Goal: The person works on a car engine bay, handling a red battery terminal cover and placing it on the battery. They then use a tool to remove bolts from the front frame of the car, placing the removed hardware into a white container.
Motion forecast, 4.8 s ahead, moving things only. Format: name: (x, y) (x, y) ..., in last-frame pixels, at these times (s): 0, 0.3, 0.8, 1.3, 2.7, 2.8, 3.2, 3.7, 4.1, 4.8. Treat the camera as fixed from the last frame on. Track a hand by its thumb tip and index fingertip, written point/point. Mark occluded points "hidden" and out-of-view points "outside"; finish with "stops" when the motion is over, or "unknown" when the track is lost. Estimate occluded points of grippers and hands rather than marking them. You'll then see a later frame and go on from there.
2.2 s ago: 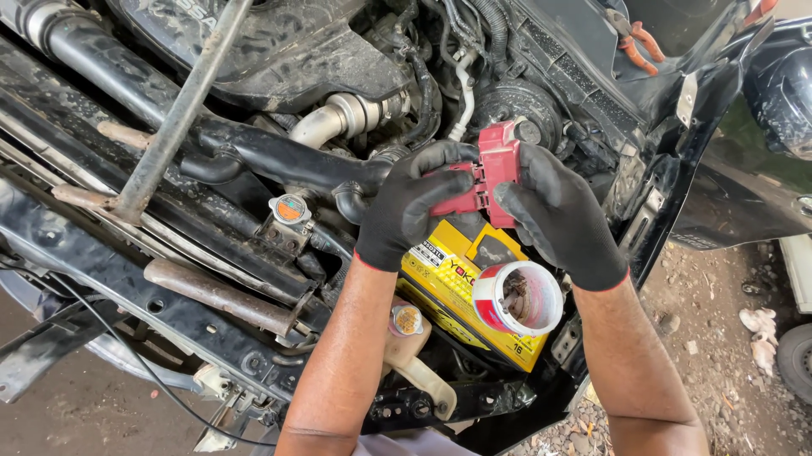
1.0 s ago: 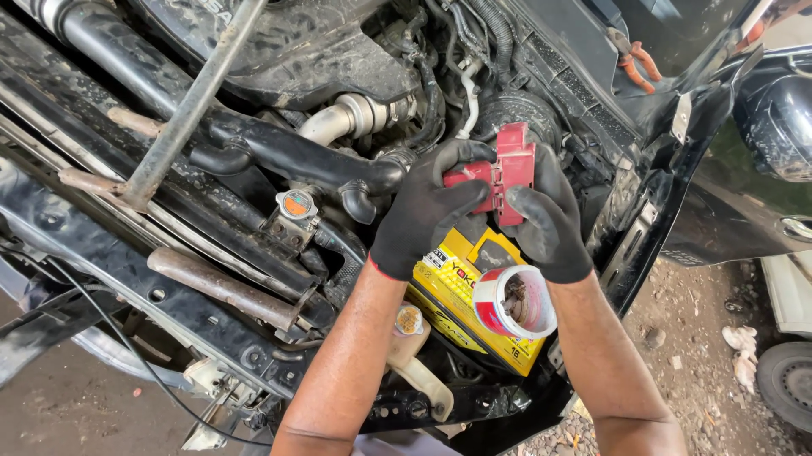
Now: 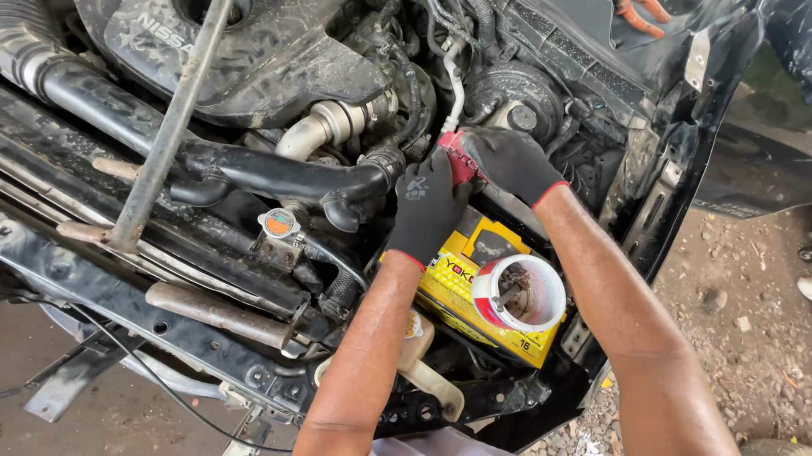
white container with red label: (519, 294) (519, 294) (519, 294) (523, 309) (532, 324) (534, 325) (534, 321) (542, 301) (544, 313) (544, 313)
small metal wrench: (509, 295) (509, 295) (509, 295) (516, 320) (589, 331) (589, 334) hidden hidden hidden hidden
left hand: (466, 184)/(439, 153) (464, 187)/(440, 152) (459, 190)/(442, 145) (484, 311)/(466, 268) (530, 359)/(516, 314) (533, 363)/(521, 315) (539, 356)/(543, 322) (560, 327)/(555, 320) (549, 307)/(541, 303) (540, 310)/(527, 310)
right hand: (470, 139)/(466, 133) (468, 133)/(463, 140) (472, 135)/(464, 140) (547, 320)/(537, 310) (574, 331)/(580, 302) (573, 335)/(583, 305) (571, 332)/(584, 303) (584, 323)/(585, 297) (597, 318)/(593, 297) (603, 311)/(599, 288)

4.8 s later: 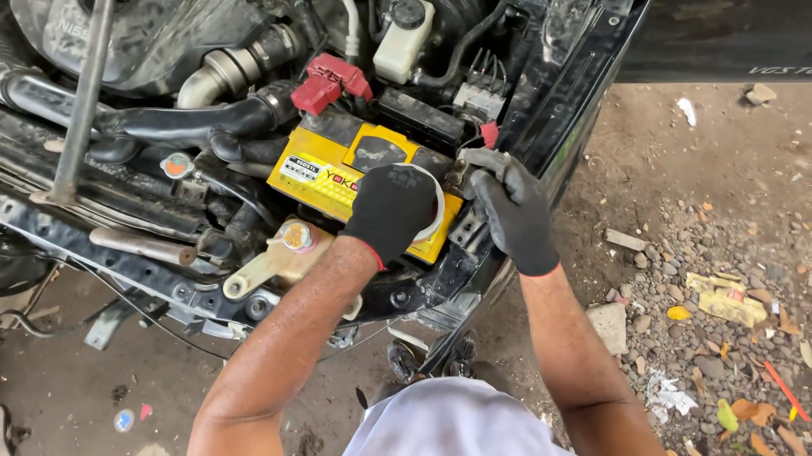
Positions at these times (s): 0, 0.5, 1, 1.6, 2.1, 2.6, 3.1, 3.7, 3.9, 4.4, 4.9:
small metal wrench: hidden hidden hidden hidden hidden (622, 186) outside outside outside outside outside
left hand: (431, 200)/(420, 203) (396, 209)/(399, 197) (428, 215)/(425, 216) (454, 191)/(443, 179) (478, 233)/(472, 217) (654, 203)/(614, 158) outside outside outside outside outside
right hand: (478, 178)/(469, 157) (476, 180)/(467, 162) (484, 192)/(476, 175) (490, 196)/(472, 180) (489, 246)/(483, 211) (663, 160)/(658, 143) outside outside outside outside outside

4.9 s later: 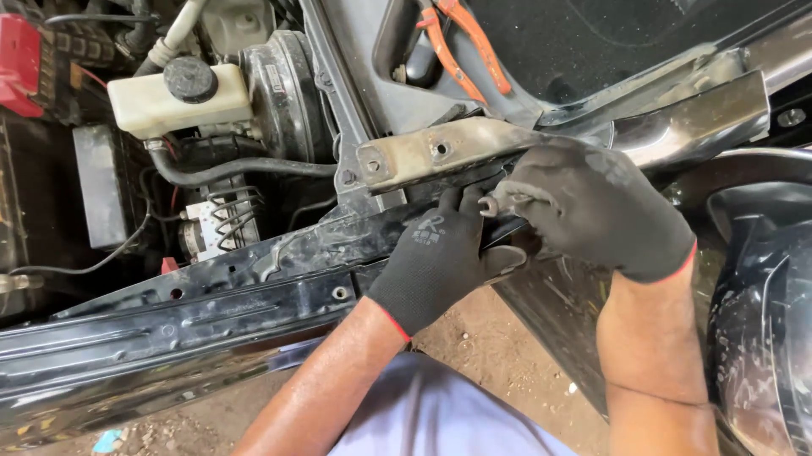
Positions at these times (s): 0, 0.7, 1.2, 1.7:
small metal wrench: (505, 203) (490, 196) (486, 197) (499, 185)
small metal bolt: (487, 206) (472, 197) (463, 202) hidden
left hand: (523, 257)/(473, 192) (518, 254)/(479, 214) (512, 252)/(476, 208) (357, 295)/(294, 229)
right hand: (525, 202)/(505, 186) (511, 200)/(497, 194) (502, 196)/(488, 184) (514, 188)/(505, 180)

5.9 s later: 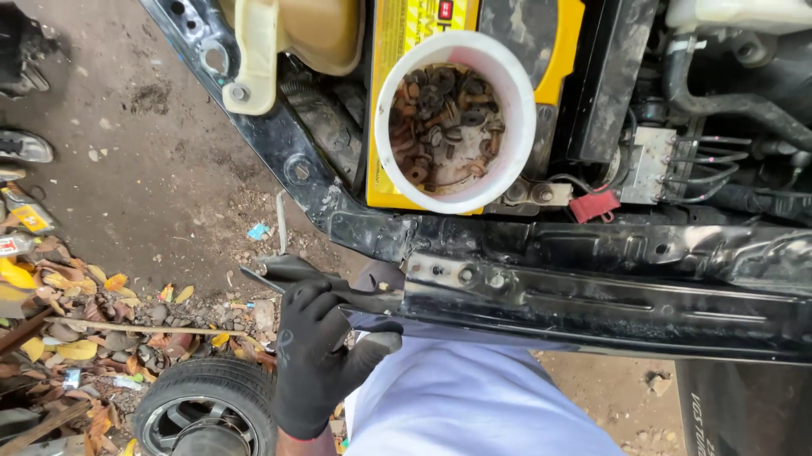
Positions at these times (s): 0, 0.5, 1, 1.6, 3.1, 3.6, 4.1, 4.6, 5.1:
left hand: (406, 345)/(366, 316) (564, 365)/(550, 293) outside outside outside outside outside outside outside

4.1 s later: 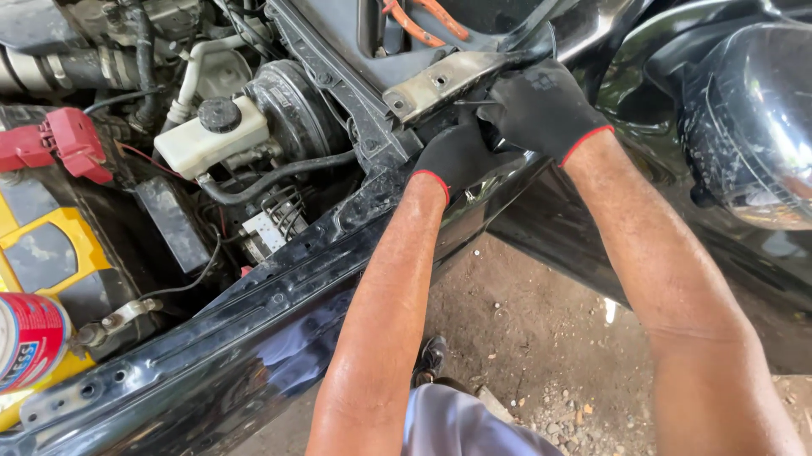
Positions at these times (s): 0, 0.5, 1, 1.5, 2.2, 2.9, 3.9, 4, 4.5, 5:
small metal wrench: (477, 104) (480, 101) (483, 111) (469, 121) (472, 117) stops
left hand: (522, 159)/(462, 101) (521, 161)/(459, 102) (523, 160)/(501, 131) (516, 156)/(506, 142) (519, 158)/(502, 143) (520, 163)/(498, 148) (524, 165)/(506, 133) (524, 163)/(505, 138) (527, 167)/(503, 139) (521, 166)/(502, 145)

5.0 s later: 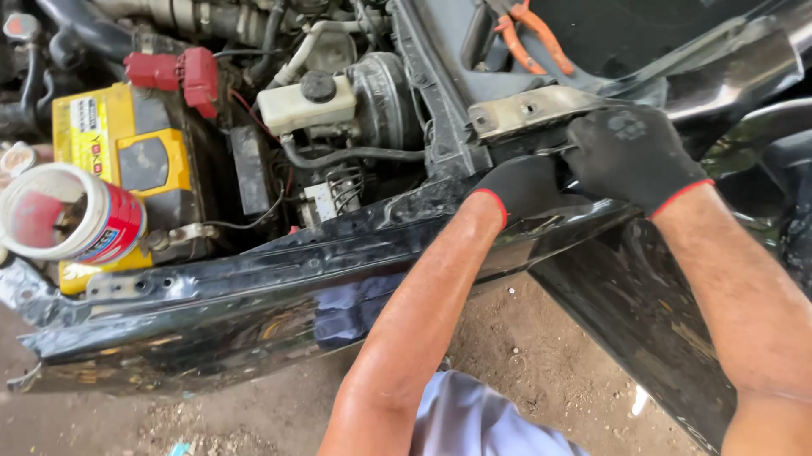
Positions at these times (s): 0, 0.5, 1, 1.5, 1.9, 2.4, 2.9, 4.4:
small metal wrench: (556, 149) (592, 122) (603, 137) (584, 134) (585, 134) hidden hidden hidden
left hand: (588, 209)/(575, 183) (589, 208)/(546, 149) (587, 200)/(567, 127) (584, 198)/(571, 119) (587, 200)/(568, 126) (587, 199)/(569, 123) (585, 200)/(568, 127) (576, 190)/(553, 143)
right hand: (573, 149)/(591, 141) (601, 139)/(602, 122) (617, 135)/(607, 133) (597, 135)/(614, 123) (605, 136)/(611, 142) (604, 137)/(603, 139) (597, 142)/(597, 143) (572, 138)/(590, 140)

